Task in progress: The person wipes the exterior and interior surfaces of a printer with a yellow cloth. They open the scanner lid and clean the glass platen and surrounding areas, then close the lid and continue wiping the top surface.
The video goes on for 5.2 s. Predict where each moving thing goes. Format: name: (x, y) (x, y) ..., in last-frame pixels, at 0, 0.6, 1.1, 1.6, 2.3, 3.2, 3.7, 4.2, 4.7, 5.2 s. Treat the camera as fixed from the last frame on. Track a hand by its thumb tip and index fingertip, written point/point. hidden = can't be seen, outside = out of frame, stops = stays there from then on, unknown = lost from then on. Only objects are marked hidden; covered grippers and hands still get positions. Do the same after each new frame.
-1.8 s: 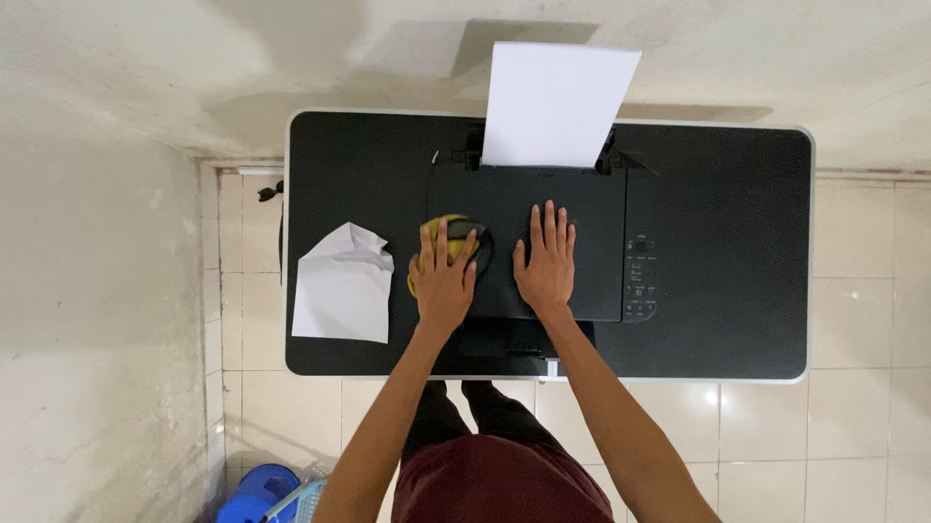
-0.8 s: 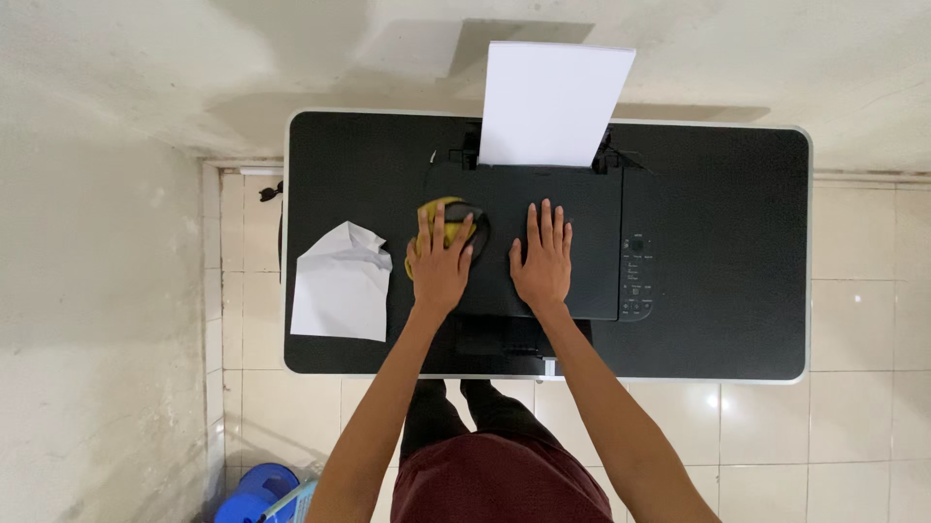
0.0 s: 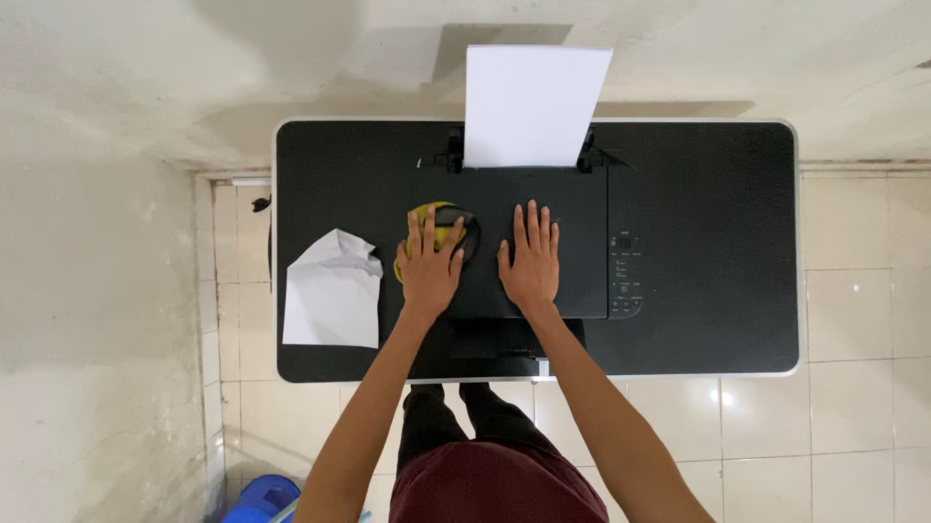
yellow and dark gray cloth: (439, 235) (439, 202) (472, 230) (473, 231) (595, 235) (580, 210) (520, 208) (578, 208) (537, 209) (554, 222)
left hand: (459, 250)/(459, 220) (461, 217)/(460, 185) (447, 239)/(455, 207) (413, 249)/(415, 218) (453, 245)/(451, 213) stops
right hand: (505, 242)/(520, 207) (508, 240)/(523, 208) (516, 238)/(530, 208) (440, 250)/(457, 205) (573, 243)/(590, 207) (553, 215)/(572, 180) (499, 228)/(507, 189) (553, 219)/(568, 180) (512, 220)/(526, 184) (533, 235)/(544, 196)

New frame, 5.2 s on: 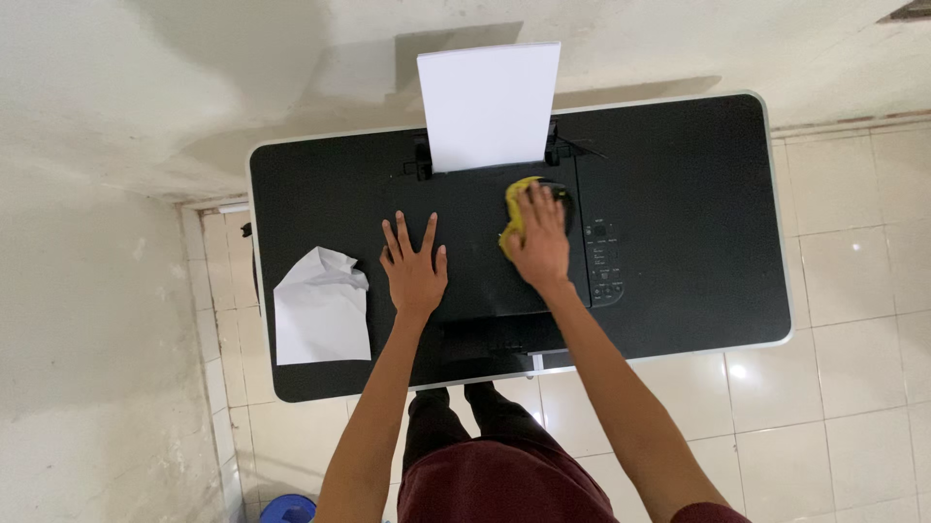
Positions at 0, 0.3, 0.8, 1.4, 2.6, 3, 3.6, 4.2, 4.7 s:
yellow and dark gray cloth: (537, 212) (576, 227) (568, 255) (548, 187) (533, 204) (466, 204) (428, 188) (449, 234) (560, 276)
left hand: (440, 247)/(432, 216) (441, 246)/(434, 215) (442, 248)/(435, 216) (443, 250)/(436, 219) (436, 251)/(427, 221) (409, 257)/(398, 220) (355, 259)/(345, 230) (399, 259)/(396, 231) (498, 304)/(505, 270)
right hand: (518, 228)/(524, 189) (553, 244)/(567, 204) (542, 268)/(561, 231) (525, 198)/(539, 159) (508, 213)/(531, 177) (445, 217)/(457, 178) (403, 213)/(407, 179) (436, 256)/(430, 220) (547, 289)/(543, 268)

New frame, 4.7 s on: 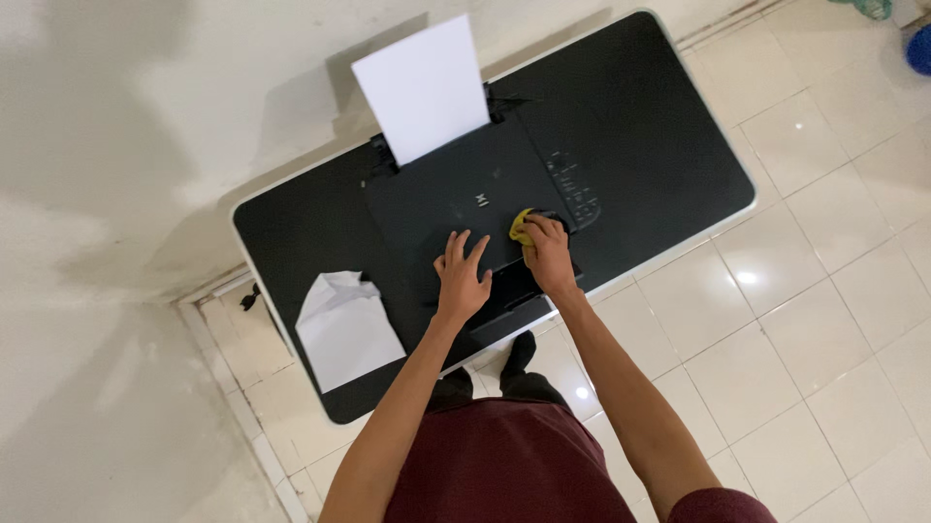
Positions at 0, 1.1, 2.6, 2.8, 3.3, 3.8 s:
yellow and dark gray cloth: (537, 230) (613, 213) (563, 68) (550, 85) (558, 143) (570, 177)
black scanner lid with white underside: (467, 206) (507, 189) (480, 86) (481, 84) (476, 79) (472, 86)
left hand: (489, 272)/(486, 239) (509, 245)/(502, 222) (428, 113)/(417, 55) (428, 110)/(417, 50) (445, 116)/(437, 69) (497, 181)/(495, 182)
right hand: (529, 245)/(519, 226) (598, 216)/(600, 195) (554, 75)/(560, 34) (542, 92)/(548, 50) (553, 143)/(565, 114) (565, 180)/(570, 154)

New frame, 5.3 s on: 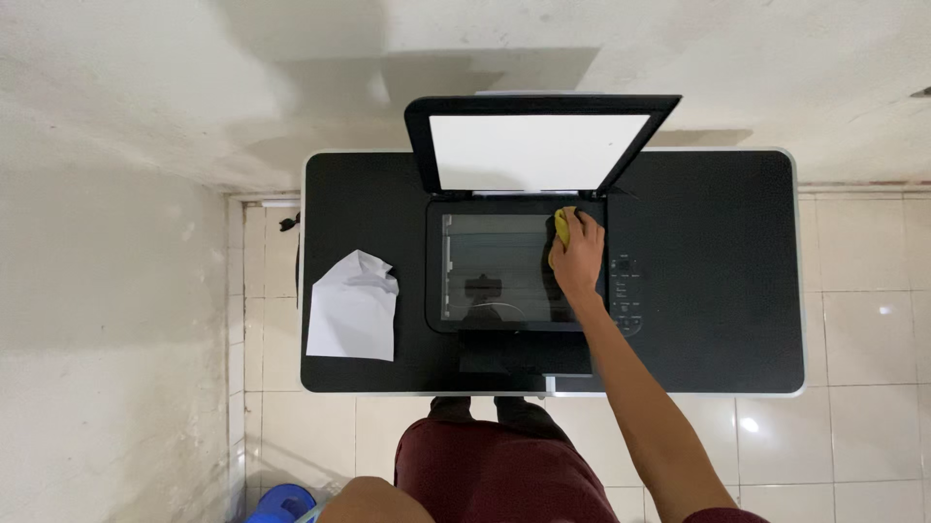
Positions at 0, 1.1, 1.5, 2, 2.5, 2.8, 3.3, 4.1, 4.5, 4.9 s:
yellow and dark gray cloth: (564, 230) (554, 234) (490, 223) (553, 223) (493, 224) (556, 216) (516, 249) (519, 224) (537, 239) (538, 220)
left hand: (552, 435)/(585, 420) (451, 244)/(435, 211) (444, 240)/(433, 210) (438, 238)/(432, 210) stops
right hand: (561, 238)/(568, 209) (536, 235)/(557, 207) (467, 229)/(477, 198) (536, 223)/(559, 195) (473, 235)/(477, 200) (536, 218)/(559, 185) (494, 253)/(511, 224) (497, 228)/(520, 197) (516, 246)/(529, 214) (519, 220)/(545, 193)

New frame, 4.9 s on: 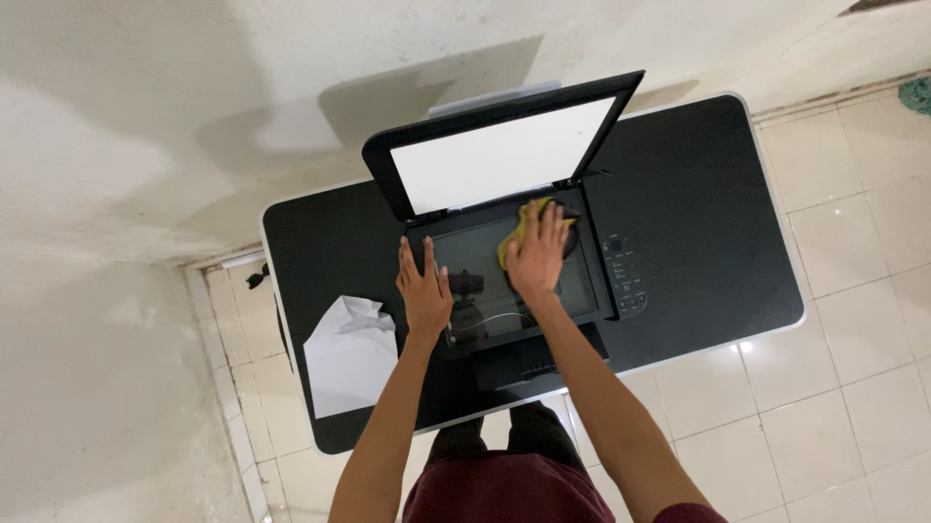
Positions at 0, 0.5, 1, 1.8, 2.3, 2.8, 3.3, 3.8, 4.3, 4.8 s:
yellow and dark gray cloth: (537, 230) (528, 254) (566, 269) (615, 292) (603, 243) (612, 279) (608, 265) (593, 222) (593, 278) (593, 296)
left hand: (442, 268)/(428, 240) (440, 268)/(427, 240) (441, 268)/(428, 240) (530, 295)/(523, 264) stops
right hand: (518, 234)/(536, 201) (507, 270)/(507, 232) (547, 277)/(555, 244) (595, 301)/(604, 270) (586, 252)/(594, 218) (595, 290)/(601, 258) (589, 274)/(596, 242) (575, 233)/(580, 200) (578, 287)/(583, 256) (580, 304)/(585, 274)

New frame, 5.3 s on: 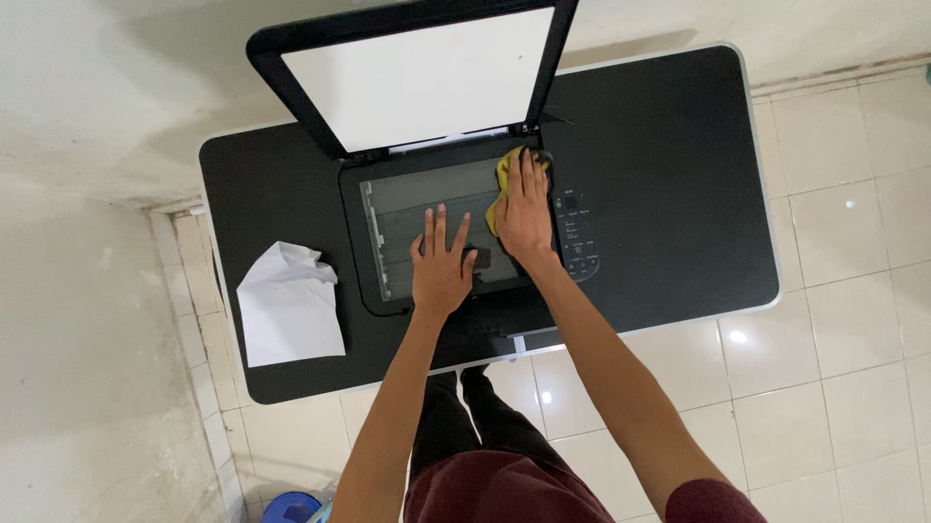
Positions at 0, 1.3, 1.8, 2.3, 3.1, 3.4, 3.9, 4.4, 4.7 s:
yellow and dark gray cloth: (521, 183) (529, 243) (529, 251) (513, 195) (509, 206) (514, 242) (510, 267) (505, 250) (492, 223)
left hand: (473, 250)/(466, 216) (468, 247)/(465, 214) (471, 249)/(465, 214) (472, 249)/(467, 216) (470, 248)/(466, 215) (470, 247)/(466, 215) (466, 246)/(463, 213) (417, 259)/(414, 226) (416, 257)/(413, 223)
right hand: (505, 194)/(518, 155) (512, 255)/(521, 217) (510, 265)/(522, 226) (496, 209)/(503, 169) (493, 219)/(493, 182) (497, 254)/(498, 218) (493, 277)/(495, 242) (480, 267)/(488, 227) (468, 238)/(476, 198)

